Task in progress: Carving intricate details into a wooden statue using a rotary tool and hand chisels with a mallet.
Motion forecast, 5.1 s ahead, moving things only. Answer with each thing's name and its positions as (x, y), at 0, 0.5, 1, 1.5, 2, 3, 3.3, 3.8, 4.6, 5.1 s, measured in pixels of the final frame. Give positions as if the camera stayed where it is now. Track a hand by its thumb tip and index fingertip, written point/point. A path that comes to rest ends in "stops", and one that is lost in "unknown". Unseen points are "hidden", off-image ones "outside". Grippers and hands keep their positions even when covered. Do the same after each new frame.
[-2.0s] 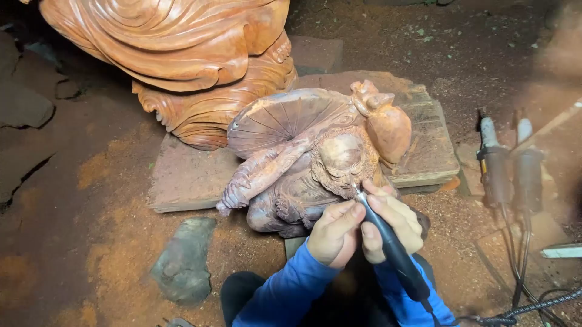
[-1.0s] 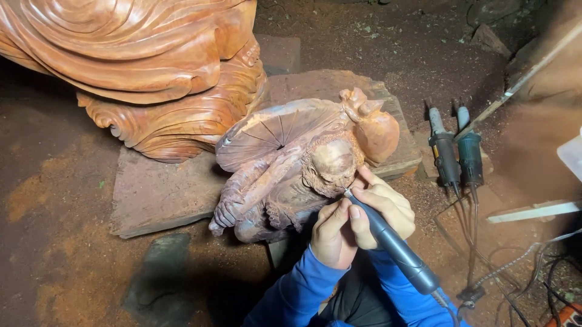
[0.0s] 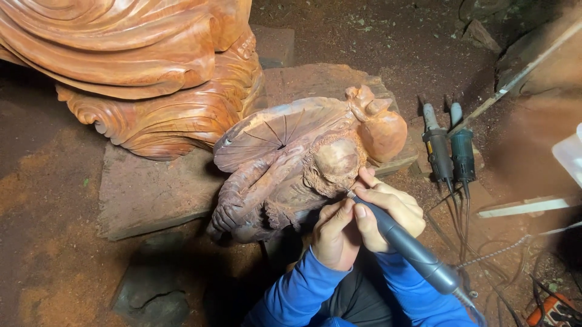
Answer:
dark pen-style rotary carving tool: (405, 243) (408, 236) (404, 237) (414, 238) (431, 248) (425, 230) (427, 231) (426, 230) (423, 251) (413, 235)
left hand: (351, 200)/(371, 189) (346, 197)/(363, 186) (346, 196)/(364, 190) (355, 196)/(372, 189) (373, 202)/(386, 175) (359, 188)/(382, 169) (363, 189)/(383, 168) (364, 175)/(381, 181) (370, 201)/(387, 181) (361, 186)/(375, 209)
right hand: (359, 205)/(358, 192) (353, 201)/(357, 183) (352, 200)/(356, 184) (361, 200)/(362, 187) (385, 208)/(382, 192) (370, 191)/(368, 184) (372, 193)/(370, 184) (368, 190)/(365, 182) (380, 212)/(380, 193) (367, 199)/(366, 185)

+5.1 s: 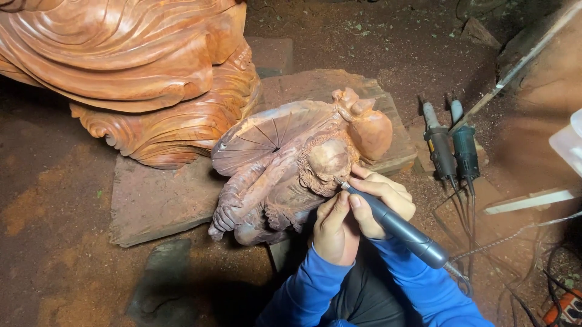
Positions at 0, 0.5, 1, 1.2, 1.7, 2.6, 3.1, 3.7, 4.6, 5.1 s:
dark pen-style rotary carving tool: (397, 226) (392, 233) (393, 234) (392, 235) (383, 234) (391, 234) (390, 234) (383, 233) (387, 228) (390, 227)
left hand: (346, 182)/(360, 203) (345, 196)/(352, 215) (351, 192)/(366, 202) (353, 189)/(370, 196) (345, 196)/(357, 204) (364, 184)/(381, 194) (367, 186)/(384, 196) (351, 194)/(365, 195) (351, 191)/(368, 193) (359, 187)/(375, 186)
right hand: (352, 194)/(351, 181) (354, 201)/(354, 188) (368, 214)/(366, 190) (364, 210)/(365, 189) stops

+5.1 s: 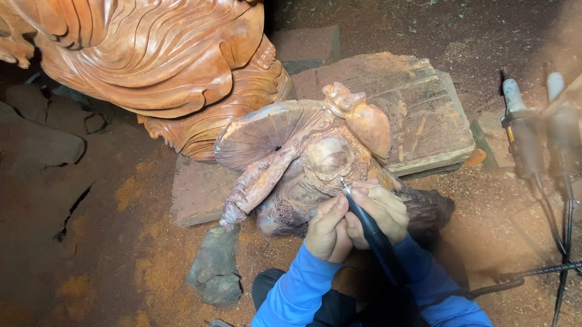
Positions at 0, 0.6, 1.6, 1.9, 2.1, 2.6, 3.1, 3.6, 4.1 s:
dark pen-style rotary carving tool: (376, 234) (408, 237) (384, 230) (383, 240) (367, 251) (348, 246) (342, 245) (341, 245) (365, 236)
left hand: (347, 189)/(364, 189) (354, 199)/(380, 174) (335, 194)/(366, 173) (341, 197)/(371, 178) (341, 205)/(372, 191) (331, 194)/(359, 187) (328, 188)/(346, 184) (326, 186)/(337, 188) (332, 188)/(333, 197)
right hand: (343, 214)/(351, 195) (351, 210)/(351, 192) (338, 203)/(338, 187) (341, 208)/(341, 190) (338, 216)/(343, 199) (325, 203)/(334, 189) (322, 202)/(331, 189) (322, 201)/(331, 188) (338, 208)/(337, 189)

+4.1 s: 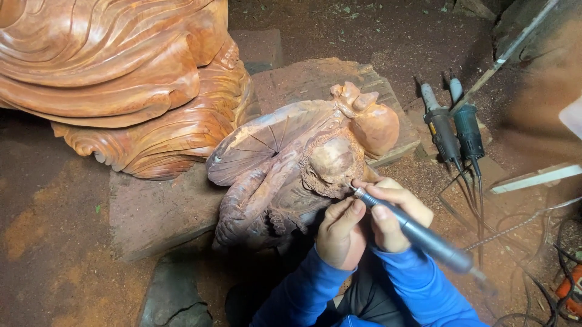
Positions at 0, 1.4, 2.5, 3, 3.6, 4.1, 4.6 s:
dark pen-style rotary carving tool: (413, 231) (412, 228) (403, 234) (395, 239) (402, 232) (432, 233) (419, 225)
left hand: (364, 188)/(371, 197) (364, 187)/(376, 197) (362, 191)/(376, 201) (371, 194)/(379, 198) (366, 188)/(385, 197) (360, 205)/(382, 201) (364, 197)/(383, 189)
right hand: (377, 208)/(368, 188) (376, 202)/(371, 186) (369, 210)/(367, 190) (361, 209)/(365, 190) (368, 213)/(367, 192) (385, 216)/(378, 197) (369, 206)/(364, 190)

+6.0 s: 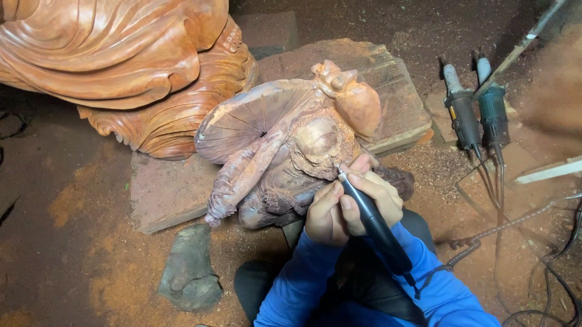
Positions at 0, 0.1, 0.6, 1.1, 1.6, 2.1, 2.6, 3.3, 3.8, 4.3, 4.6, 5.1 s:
dark pen-style rotary carving tool: (375, 223) (369, 219) (372, 216) (390, 222) (381, 213) (388, 202) (397, 201) (399, 196) (410, 224) (393, 250) (375, 238) (345, 228)
left hand: (340, 182)/(358, 167) (342, 174)/(360, 168) (341, 168)/(358, 168) (345, 179)/(365, 173) (334, 172)/(354, 163) (337, 168)/(355, 169) (348, 172)/(360, 176) (343, 168)/(357, 171) (373, 187)/(384, 187) (360, 208)/(375, 203) (349, 194)/(368, 192) (333, 183)/(354, 188)
right hand: (344, 198)/(349, 177) (341, 196)/(350, 176) (338, 204)/(346, 180) (349, 196)/(351, 177) (336, 184)/(338, 170) (343, 178)/(343, 165) (354, 176)/(353, 163) (352, 176)/(351, 164) (373, 200)/(377, 180) (380, 264)/(385, 221) (356, 240)/(365, 208) (325, 218)/(337, 195)

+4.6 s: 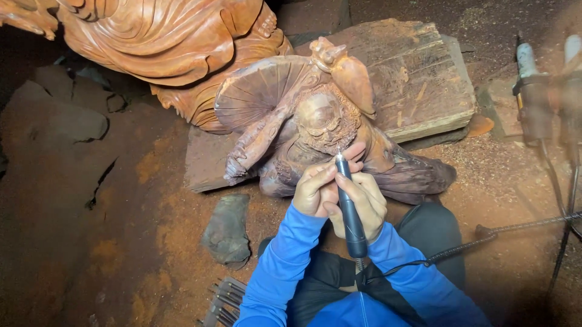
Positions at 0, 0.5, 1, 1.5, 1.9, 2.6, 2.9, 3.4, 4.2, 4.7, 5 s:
dark pen-style rotary carving tool: (349, 207) (322, 195) (313, 189) (314, 191) (355, 197) (359, 182) (357, 179) (336, 197) (324, 186) (338, 192) (330, 191)
left hand: (335, 167)/(356, 167) (321, 154)/(342, 161) (316, 147)/(327, 161) (318, 151)/(338, 159) (340, 173)/(353, 164) (336, 151)/(345, 144) (335, 149)/(347, 143) (320, 158)/(324, 158) (315, 148)/(310, 161) (332, 159)/(328, 170) (321, 156)/(316, 175)
right hand: (324, 203)/(337, 176) (303, 182)/(314, 162) (295, 177)/(309, 158) (292, 179)/(307, 158) (335, 206)/(343, 175) (341, 185)/(344, 157) (340, 182)/(343, 155) (313, 179)/(321, 156) (311, 168)/(319, 150) (318, 171)/(326, 154) (317, 177)/(330, 162)

